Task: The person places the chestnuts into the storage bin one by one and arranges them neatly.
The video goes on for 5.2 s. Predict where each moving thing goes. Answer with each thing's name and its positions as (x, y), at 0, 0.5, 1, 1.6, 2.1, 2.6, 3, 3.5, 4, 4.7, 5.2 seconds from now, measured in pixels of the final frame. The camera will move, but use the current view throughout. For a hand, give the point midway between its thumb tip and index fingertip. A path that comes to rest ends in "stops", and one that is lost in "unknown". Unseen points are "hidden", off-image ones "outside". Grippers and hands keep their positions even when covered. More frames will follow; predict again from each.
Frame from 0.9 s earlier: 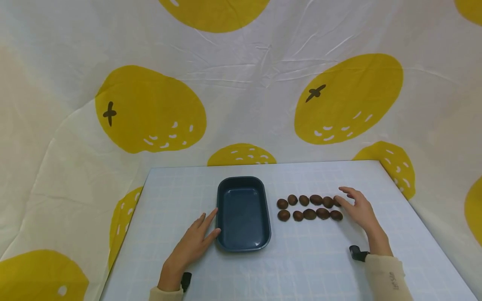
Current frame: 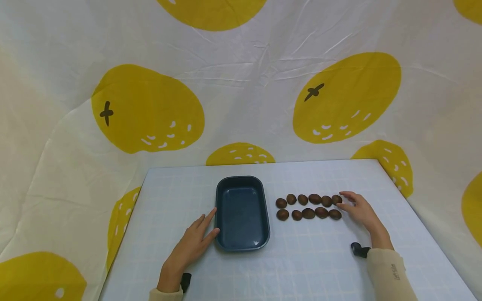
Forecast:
brown chestnut: (337, 200) (337, 199) (337, 199) (339, 197) (334, 192) (317, 191) (303, 191) (282, 187) (260, 184) (236, 180) (226, 185)
right hand: (340, 200) (339, 201) (339, 201) (340, 199) (335, 193) (318, 192) (304, 192) (283, 189) (259, 186) (234, 183) (224, 187)

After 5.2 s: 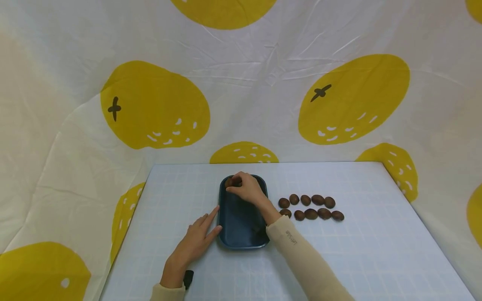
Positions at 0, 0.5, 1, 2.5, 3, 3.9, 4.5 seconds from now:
brown chestnut: (230, 183) (230, 190) stops
right hand: (228, 186) (229, 192) (230, 194) (232, 183) (245, 181) (314, 194) (346, 203)

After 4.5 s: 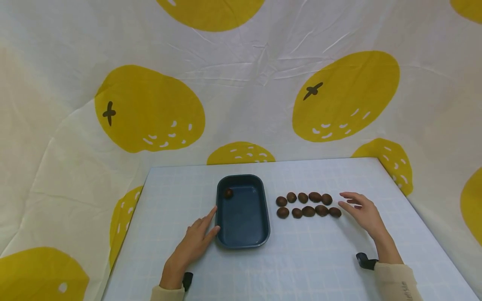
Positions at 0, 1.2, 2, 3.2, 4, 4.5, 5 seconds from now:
brown chestnut: (335, 212) (335, 212) (335, 211) (303, 194) (266, 187) (242, 182) (228, 186)
right hand: (342, 199) (337, 214) (336, 214) (304, 197) (264, 190) (241, 186) (226, 189)

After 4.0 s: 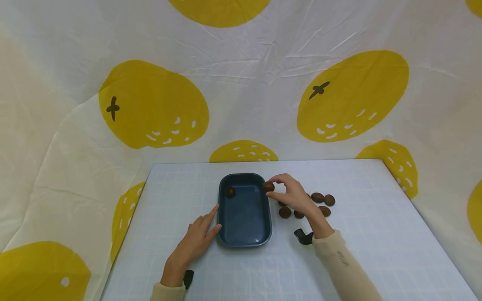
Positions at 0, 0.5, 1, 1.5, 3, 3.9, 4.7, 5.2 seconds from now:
brown chestnut: (269, 186) (245, 181) (231, 184) (229, 192) (229, 200) stops
right hand: (267, 189) (244, 185) (229, 187) (227, 195) (227, 203) (227, 192) (260, 188) (294, 191)

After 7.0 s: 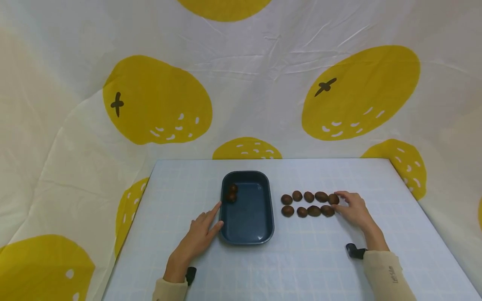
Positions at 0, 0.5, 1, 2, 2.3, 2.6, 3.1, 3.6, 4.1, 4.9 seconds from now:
brown chestnut: (334, 199) (334, 199) (333, 198) (325, 192) (315, 191) (299, 190) (273, 184) (246, 183) (232, 189) (230, 200)
right hand: (336, 201) (336, 201) (335, 201) (327, 193) (316, 194) (300, 193) (273, 187) (245, 187) (230, 191) (228, 205)

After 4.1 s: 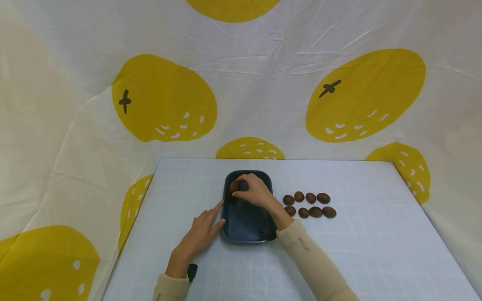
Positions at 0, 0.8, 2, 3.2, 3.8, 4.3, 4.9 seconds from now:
brown chestnut: (235, 187) (232, 199) (234, 206) stops
right hand: (233, 189) (230, 203) (232, 209) (258, 186) (296, 192) (327, 200) (333, 212)

